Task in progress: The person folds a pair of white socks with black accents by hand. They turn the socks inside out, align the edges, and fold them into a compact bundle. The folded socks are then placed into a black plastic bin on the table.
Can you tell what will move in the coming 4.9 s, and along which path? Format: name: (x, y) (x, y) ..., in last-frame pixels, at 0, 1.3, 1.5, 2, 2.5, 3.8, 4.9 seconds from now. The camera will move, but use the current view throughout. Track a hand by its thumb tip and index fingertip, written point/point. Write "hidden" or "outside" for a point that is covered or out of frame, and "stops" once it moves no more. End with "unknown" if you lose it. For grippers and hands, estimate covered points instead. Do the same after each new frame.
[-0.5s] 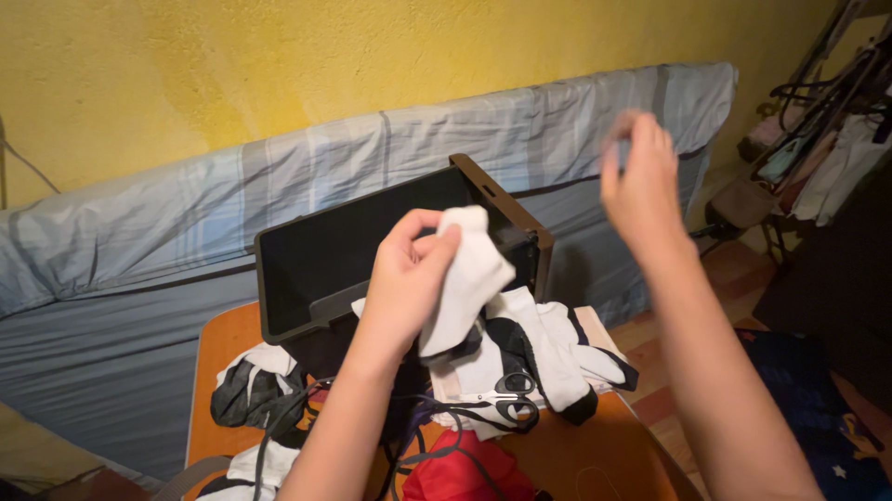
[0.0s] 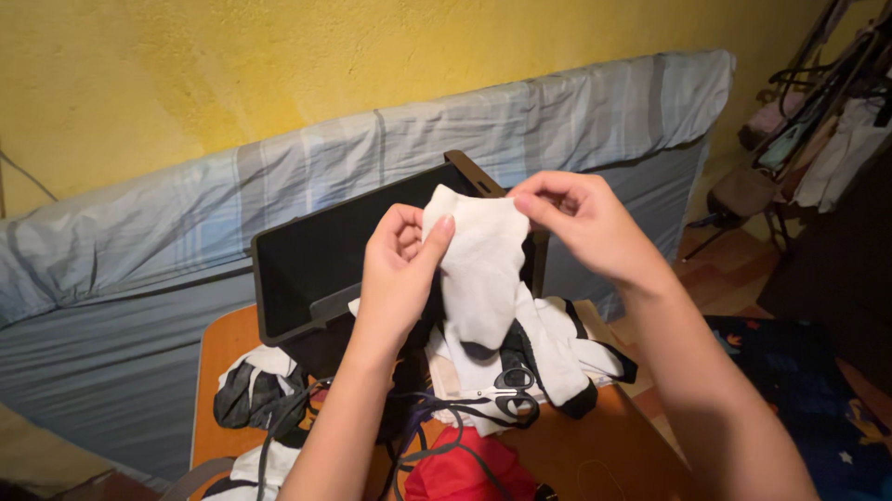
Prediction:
white sock with black accents: (479, 267) (510, 206) (513, 199) outside (478, 245) (437, 294) (395, 301)
left hand: (447, 222)/(438, 229) (412, 224)/(407, 196) (410, 228)/(407, 202) (388, 236)/(391, 214) (444, 261)/(442, 214) (384, 316)/(407, 291) (349, 331)/(346, 351)
right hand: (519, 202)/(509, 208) outside (548, 208)/(520, 202) outside (491, 211)/(470, 220) (449, 292)/(450, 272) (398, 299)/(399, 276)

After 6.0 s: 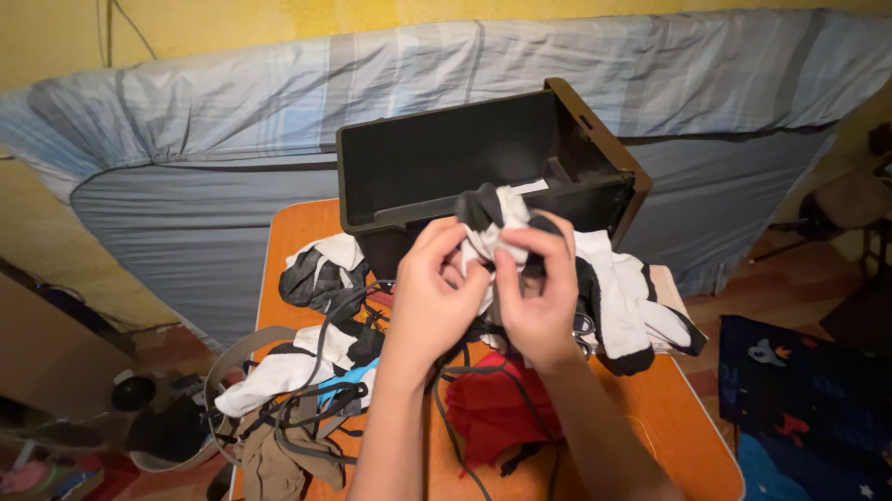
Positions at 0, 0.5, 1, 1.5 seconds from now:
white sock with black accents: (493, 223) (451, 244) (429, 249) (415, 253)
left hand: (478, 263)/(479, 229) (457, 276)/(455, 213) (427, 282)/(426, 217) (413, 285)/(406, 228)
right hand: (496, 254)/(508, 231) (463, 303)/(456, 270) (423, 300)/(417, 282) (418, 300)/(410, 274)

